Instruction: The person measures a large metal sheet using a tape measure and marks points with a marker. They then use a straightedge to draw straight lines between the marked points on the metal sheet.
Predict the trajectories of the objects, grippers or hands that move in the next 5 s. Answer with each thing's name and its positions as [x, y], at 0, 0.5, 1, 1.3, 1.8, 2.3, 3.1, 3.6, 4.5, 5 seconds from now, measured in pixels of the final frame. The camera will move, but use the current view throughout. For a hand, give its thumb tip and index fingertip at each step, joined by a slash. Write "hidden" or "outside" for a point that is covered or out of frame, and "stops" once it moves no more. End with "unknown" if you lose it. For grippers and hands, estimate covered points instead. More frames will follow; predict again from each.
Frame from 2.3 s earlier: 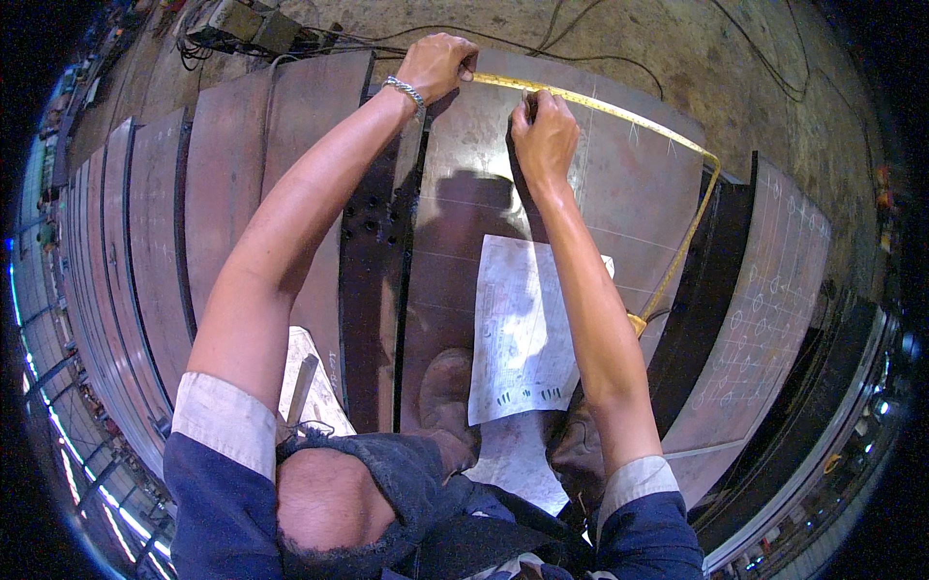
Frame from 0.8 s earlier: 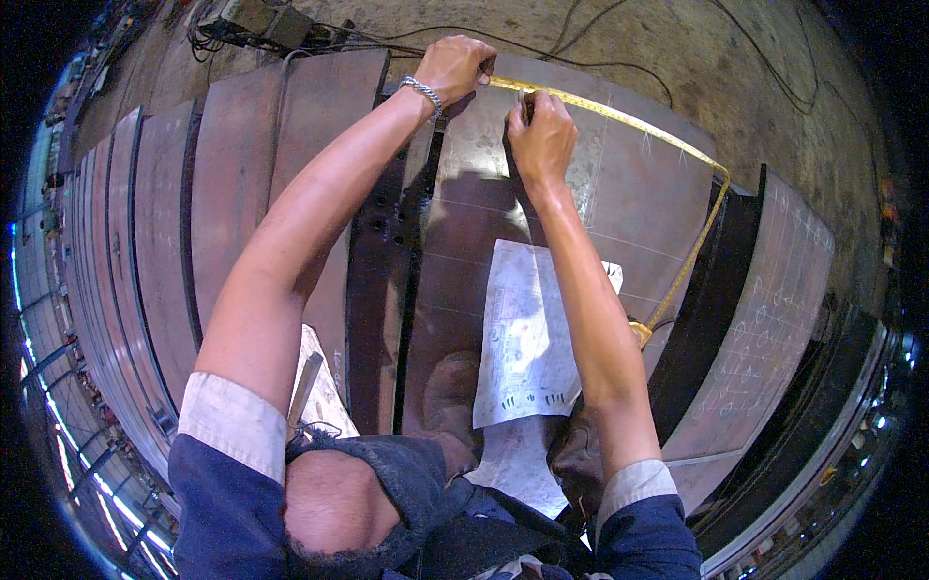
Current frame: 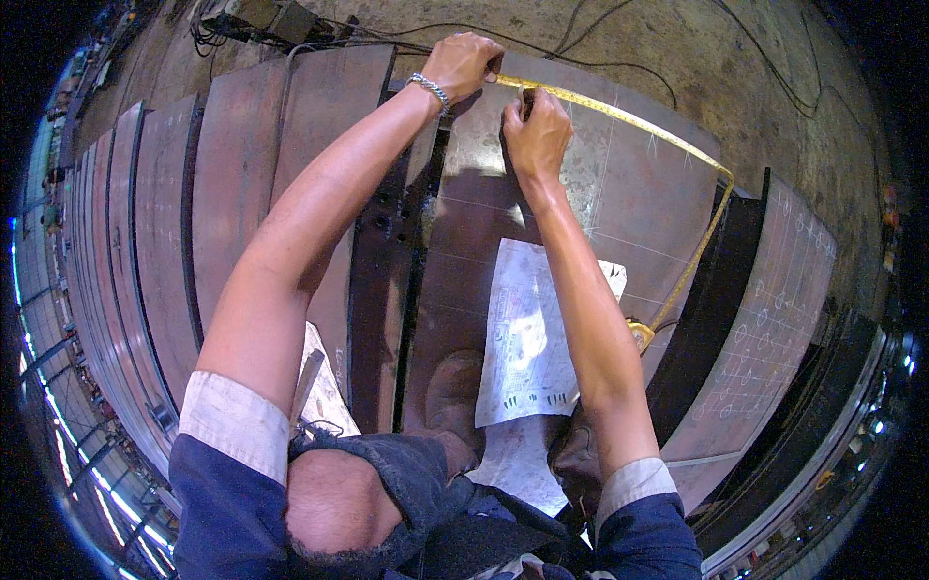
yellow tape measure: [621, 115] [618, 113] [627, 117] [618, 113] [614, 111] [542, 91] [585, 102] [578, 100] [576, 96] [621, 114]
white chalk marker: [521, 96] [520, 95] [533, 100] [525, 96] [524, 96] [562, 89] [619, 105] [610, 95] [613, 97] [713, 127]
left hand: [492, 71]/[488, 63] [491, 69]/[487, 62] [488, 71]/[488, 63] [490, 70]/[490, 63] [491, 69]/[490, 64] [492, 72]/[490, 64] [491, 71]/[489, 64] [484, 69]/[484, 61] [465, 63]/[467, 60] [460, 63]/[467, 45]
right hand: [517, 103]/[527, 99] [517, 102]/[527, 98] [527, 101]/[535, 110] [528, 100]/[537, 97] [520, 101]/[531, 96] [557, 85]/[580, 86] [599, 107]/[613, 96] [595, 104]/[611, 89] [593, 102]/[610, 86] [691, 125]/[706, 111]

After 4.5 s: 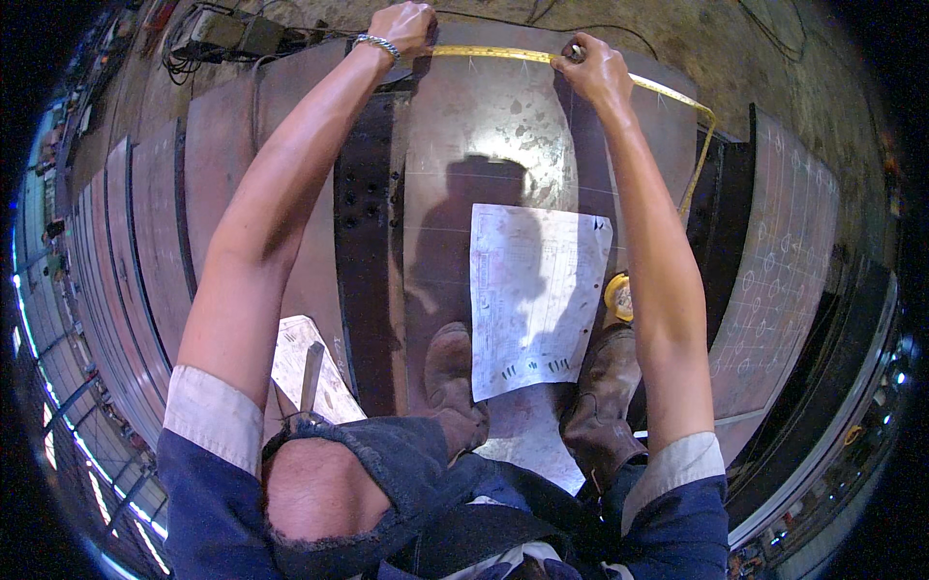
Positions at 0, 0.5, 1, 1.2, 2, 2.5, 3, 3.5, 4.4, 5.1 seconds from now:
yellow tape measure: [537, 57] [586, 67] [596, 69] [596, 68] [624, 293] [623, 294] [626, 295] [626, 294] [579, 61] [582, 64]
white chalk marker: [575, 51] [686, 68] [690, 90] [695, 88] hidden hidden hidden hidden [694, 84] [699, 90]
left hand: [422, 43]/[424, 41] [417, 45]/[422, 26] [412, 48]/[414, 22] [416, 42]/[421, 21] [412, 41]/[408, 35] [415, 46]/[409, 37] [412, 48]/[408, 34] [410, 46]/[408, 34] [416, 47]/[416, 41] [419, 47]/[423, 32]
right hand: [555, 59]/[570, 41] [662, 68]/[676, 53] [679, 98]/[686, 83] [686, 99]/[693, 86] [683, 96]/[692, 83] [683, 95]/[692, 82] [686, 95]/[695, 83] [686, 93]/[697, 82] [682, 96]/[691, 79] [685, 101]/[693, 87]

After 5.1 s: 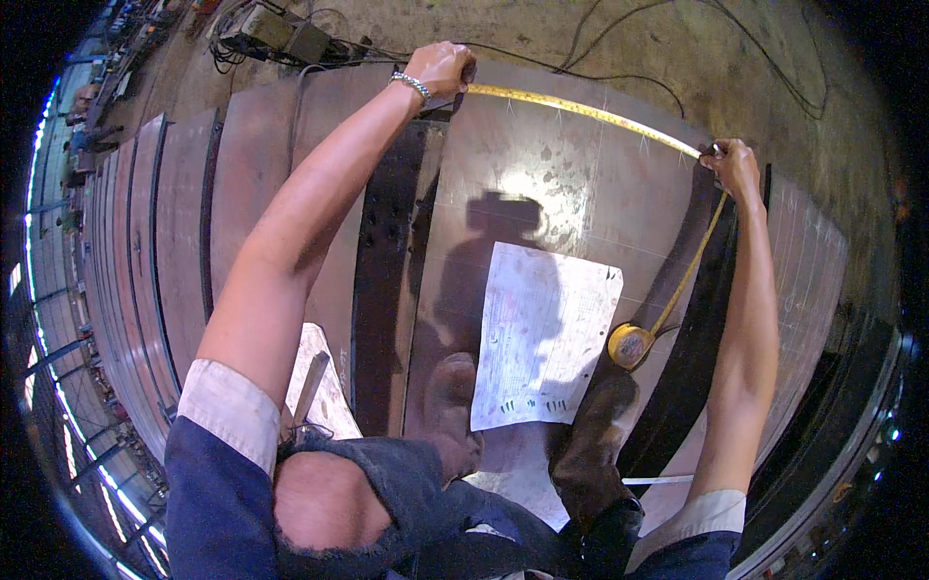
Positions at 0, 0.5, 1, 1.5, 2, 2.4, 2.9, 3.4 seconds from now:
yellow tape measure: [610, 117] [603, 118] [600, 113] [610, 119] [613, 120] [608, 120] [622, 125] [634, 122]
white chalk marker: [717, 149] [716, 151] [717, 148] [730, 159] stops
left hand: [460, 84]/[465, 70] [445, 84]/[448, 76] [442, 86]/[437, 79] [461, 86]/[455, 74] [463, 86]/[457, 76] [463, 89]/[460, 81] [456, 87]/[449, 80] [456, 73]/[454, 66]
right hand: [703, 160]/[712, 146] [703, 162]/[713, 149] [706, 161]/[714, 148] [722, 167]/[728, 157] [721, 168]/[730, 155] [718, 169]/[727, 160] [714, 168]/[722, 157] [714, 166]/[718, 151]

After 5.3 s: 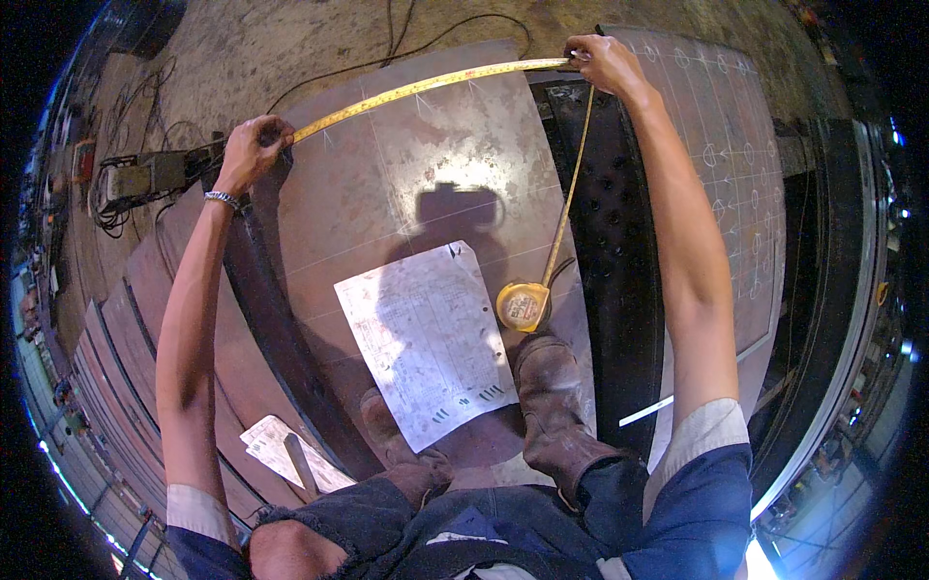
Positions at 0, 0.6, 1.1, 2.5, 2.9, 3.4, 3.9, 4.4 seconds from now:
yellow tape measure: [457, 77] [461, 77] [456, 78] [399, 142] [405, 145] stops
white chalk marker: [578, 55] [580, 55] [580, 56] [512, 232] [731, 327] [543, 378] [521, 365] [525, 364]
left hand: [288, 138]/[285, 130] [288, 134]/[286, 132] [287, 136]/[286, 132] [298, 279]/[299, 269] [316, 289]/[317, 286] [339, 298]/[334, 303] [351, 302]/[346, 303] [347, 302]/[343, 303]
right hand: [579, 63]/[567, 41] [575, 61]/[568, 43] [574, 61]/[570, 46] [511, 240]/[514, 221] [715, 327]/[714, 306] [536, 373]/[546, 359] [509, 361]/[523, 351] [515, 364]/[525, 351]

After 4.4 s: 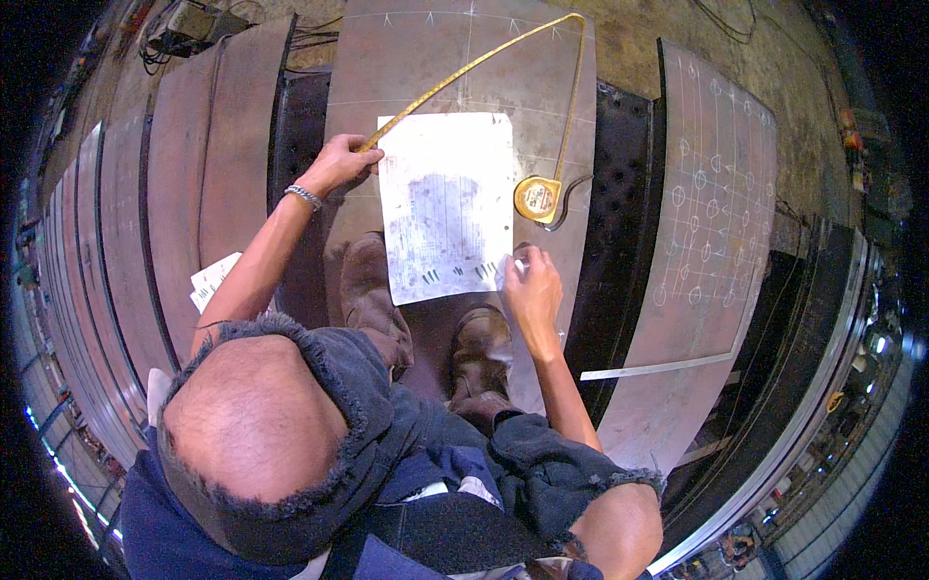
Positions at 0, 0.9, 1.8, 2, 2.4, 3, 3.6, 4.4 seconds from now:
yellow tape measure: [491, 54] [485, 54] [453, 150] [461, 190] [493, 188] [464, 193] [452, 128] [470, 158]
white chalk marker: [518, 265] [546, 227] [552, 305] [552, 320] [553, 347] [529, 186] [559, 165] [570, 169]
printed paper drawing sheet: [447, 204] [444, 204] [287, 339] [289, 330] [306, 273] [321, 267] [213, 243] [250, 249]
left hand: [382, 152]/[373, 158] [373, 149]/[362, 148] [181, 244]/[170, 221] [232, 225]/[225, 206] [322, 205]/[315, 198] [312, 221]/[305, 207] [162, 212]/[165, 210] [252, 169]/[245, 165]
right hand: [510, 261]/[521, 255] [524, 216]/[568, 191] [530, 300]/[562, 266] [529, 336]/[560, 304] [538, 347]/[561, 319] [524, 191]/[520, 179] [551, 164]/[557, 156] [561, 175]/[565, 163]

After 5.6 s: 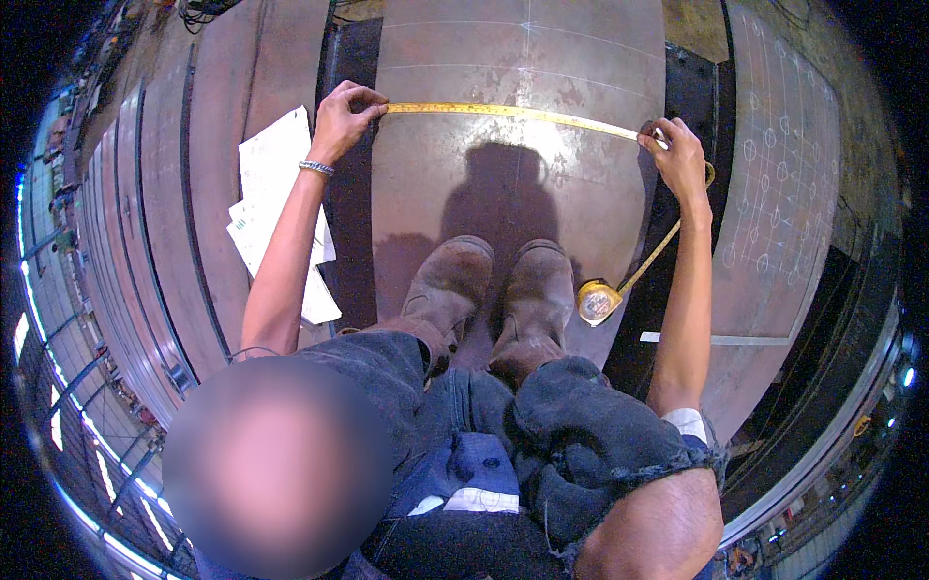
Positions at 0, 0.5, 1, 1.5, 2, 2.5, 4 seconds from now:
yellow tape measure: [537, 115] [532, 115] [527, 115] [527, 115] [524, 115] [521, 114] [561, 131]
white chalk marker: [659, 141] [642, 130] [638, 134] [639, 133] [639, 134] [637, 136] [483, 157]
right hand: [641, 138]/[651, 127] [623, 131]/[629, 117] [617, 132]/[627, 122] [616, 132]/[625, 122] [617, 131]/[627, 121] [619, 131]/[632, 117] [487, 166]/[494, 162]

